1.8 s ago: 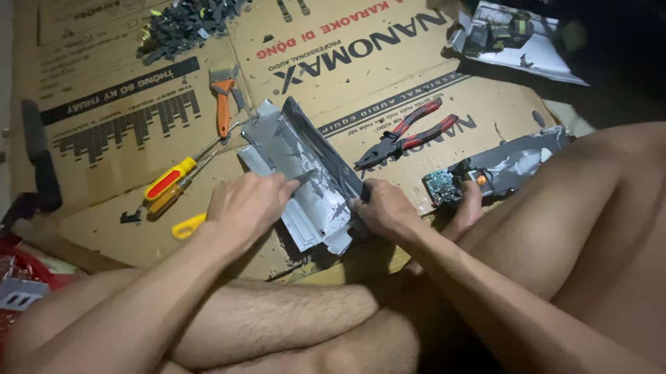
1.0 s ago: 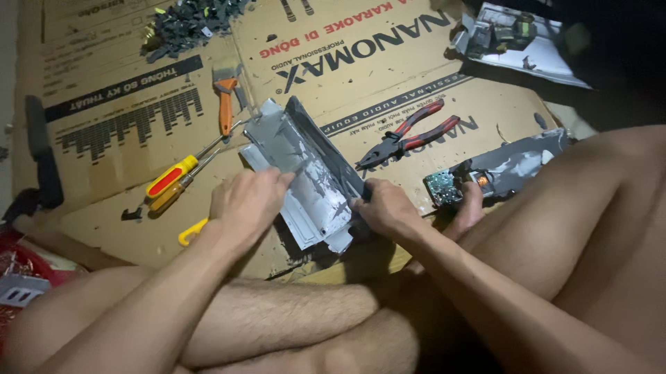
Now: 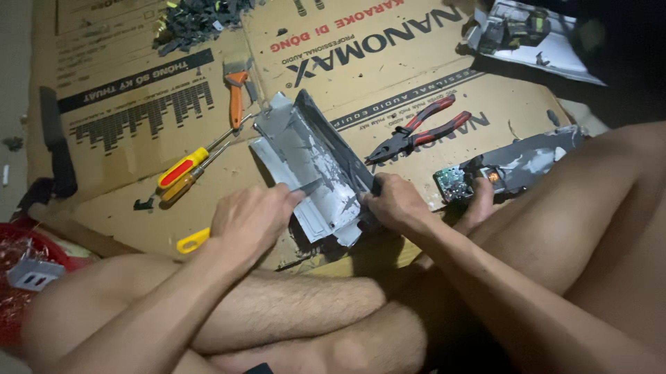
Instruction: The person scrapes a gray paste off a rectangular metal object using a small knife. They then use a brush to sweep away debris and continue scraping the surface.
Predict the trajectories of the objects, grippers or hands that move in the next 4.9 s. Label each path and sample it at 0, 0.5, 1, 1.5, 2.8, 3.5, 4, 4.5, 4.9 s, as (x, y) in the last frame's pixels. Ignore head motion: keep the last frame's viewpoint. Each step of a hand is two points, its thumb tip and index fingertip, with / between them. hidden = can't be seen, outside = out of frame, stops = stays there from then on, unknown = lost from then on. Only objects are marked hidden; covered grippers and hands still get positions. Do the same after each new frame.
yellow-handled knife: (251, 213) (246, 206) (236, 193) (261, 214) (257, 190) (258, 213) (247, 199) (244, 200) (253, 200)
left hand: (290, 191)/(278, 211) (294, 183)/(280, 199) (285, 179)/(273, 201) (308, 195)/(295, 213) (304, 178)/(293, 198) (309, 192)/(291, 209) (298, 182)/(280, 203) (293, 183)/(279, 202) (309, 193)/(292, 207)

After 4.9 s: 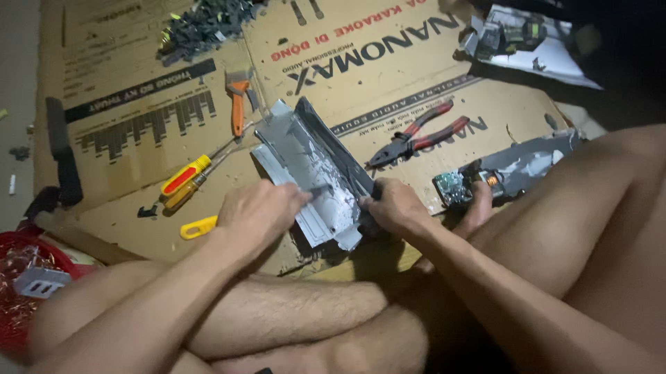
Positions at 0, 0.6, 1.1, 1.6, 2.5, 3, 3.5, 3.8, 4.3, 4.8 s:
yellow-handled knife: (256, 209) (268, 221) (259, 206) (258, 190) (257, 195) (257, 183) (261, 188) (256, 200) (259, 199) (257, 190)
left hand: (311, 201)/(295, 215) (307, 204)/(299, 220) (304, 190)/(292, 209) (310, 186)/(291, 203) (310, 183)/(292, 200) (304, 179)/(289, 193) (308, 194)/(288, 202) (304, 195)/(283, 205) (314, 191)/(290, 206) (307, 187)/(290, 197)

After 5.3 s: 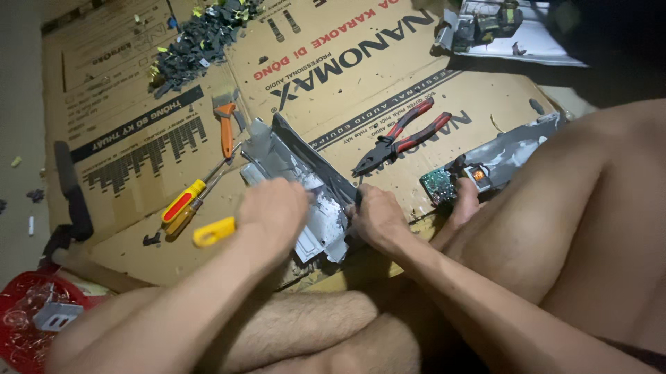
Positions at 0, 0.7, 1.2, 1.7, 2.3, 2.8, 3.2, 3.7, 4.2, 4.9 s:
gray rectangular metal casing: (304, 185) (302, 185) (304, 187) (295, 187) (319, 123) (367, 88) (418, 102) (395, 115) (389, 129) (378, 135)
yellow-handled knife: (260, 213) (252, 215) (255, 239) (204, 241) (206, 256) (217, 261) (199, 249) (219, 261) stops
orange-handled brush: (225, 116) (225, 116) (225, 116) (225, 116) (225, 116) (225, 116) (225, 116) (225, 116) (246, 131) (293, 154)
left hand: (290, 205)/(282, 218) (299, 203)/(285, 221) (306, 214)/(289, 230) (239, 207)/(235, 216) (250, 218)/(254, 225) (257, 229)/(259, 234) (232, 226)/(232, 231) (255, 165)/(244, 151) (230, 142)/(222, 153) (282, 148)/(292, 154)
right hand: (346, 215)/(349, 212) (348, 212)/(350, 210) (349, 210)/(351, 208) (293, 225)/(314, 249) (326, 161)/(347, 147) (379, 130)/(399, 131) (411, 117)/(418, 129) (409, 123)/(413, 139) (404, 122)/(409, 144) (373, 141)/(397, 138)

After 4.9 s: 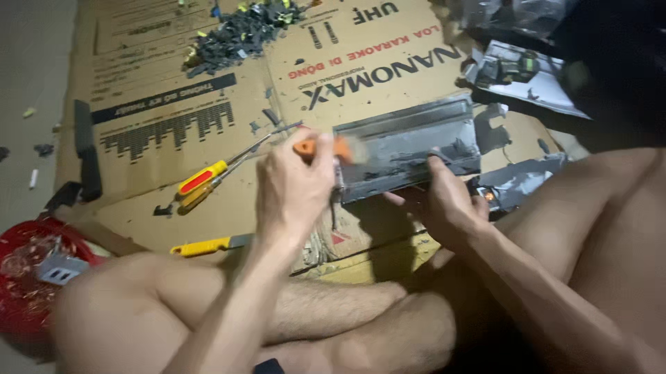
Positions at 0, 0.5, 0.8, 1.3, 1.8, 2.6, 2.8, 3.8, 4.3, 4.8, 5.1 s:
gray rectangular metal casing: (408, 146) (413, 142) (414, 141) (421, 140) (424, 143) (421, 147) (404, 155) (416, 127) (417, 138) (416, 130) (424, 128)
orange-handled brush: (331, 150) (381, 145) (367, 155) (332, 159) (385, 130) (451, 104) (414, 102) (353, 162) (346, 155) (347, 155) (345, 133)
left hand: (331, 140)/(334, 148) (366, 138)/(372, 142) (365, 151)/(362, 153) (353, 140)/(354, 151) (386, 135)/(387, 130) (406, 120)/(410, 132) (420, 95)/(420, 114) (356, 155)/(356, 164) (354, 153)/(354, 153) (364, 151)/(355, 158) (353, 133)/(349, 150)
right hand: (406, 150)/(423, 153) (400, 168)/(421, 157) (398, 179)/(416, 164) (417, 164)/(418, 179) (412, 174)/(415, 186) (410, 167)/(413, 176) (410, 178)/(414, 182) (422, 171)/(422, 169) (431, 154)/(429, 166) (404, 180)/(417, 170) (419, 152)/(428, 157)

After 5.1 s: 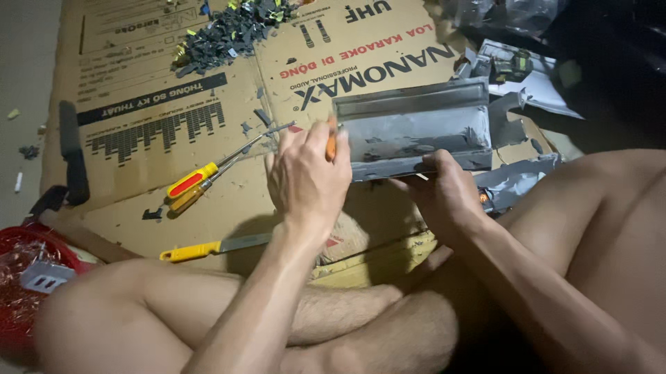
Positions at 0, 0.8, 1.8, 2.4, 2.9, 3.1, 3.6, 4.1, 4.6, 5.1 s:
gray rectangular metal casing: (413, 129) (411, 131) (400, 134) (366, 170) (366, 167) (371, 164) (337, 186) (322, 205) stops
yellow-handled knife: (224, 246) (224, 246) (224, 246) (224, 246) (222, 249) (220, 251) (254, 225) (267, 225) (271, 231) (266, 236)
orange-handled brush: (332, 135) (322, 124) (382, 149) (231, 125) (215, 153) stops
left hand: (341, 136)/(337, 152) (328, 125)/(328, 145) (369, 145)/(372, 150) (256, 141)/(217, 144) (245, 255)/(244, 238) (244, 250)/(244, 248) (296, 207)/(294, 221) (306, 205)/(298, 215) (315, 217)/(297, 228) (317, 223)/(298, 236)
right hand: (409, 153)/(418, 157) (415, 159)/(404, 171) (396, 152)/(389, 160) (401, 161)/(389, 167) (381, 149)/(397, 162) (375, 192)/(390, 179) (359, 201)/(368, 195) (356, 208)/(361, 201) stops

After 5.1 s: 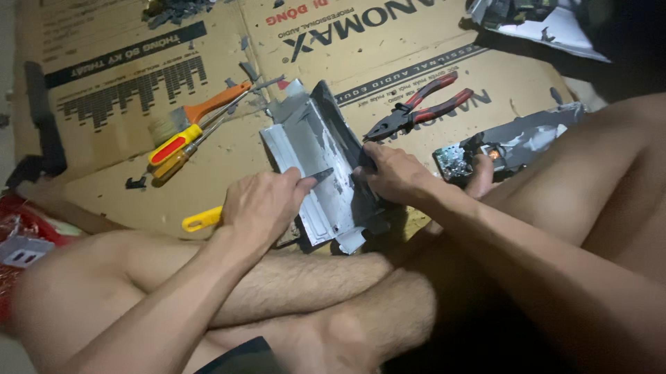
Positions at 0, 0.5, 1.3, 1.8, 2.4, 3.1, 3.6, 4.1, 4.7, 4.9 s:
yellow-handled knife: (258, 198) (260, 199) (256, 197) (265, 204) (263, 203) (264, 215) (262, 217) (265, 217) (271, 214) (271, 214)
left hand: (315, 184)/(295, 199) (313, 184)/(293, 196) (312, 187)/(287, 198) (311, 192)/(288, 201) (316, 187)/(296, 200) (325, 204)/(302, 210) (313, 205)/(293, 213) (320, 201)/(296, 208) (322, 199)/(300, 209) (324, 201)/(303, 209)

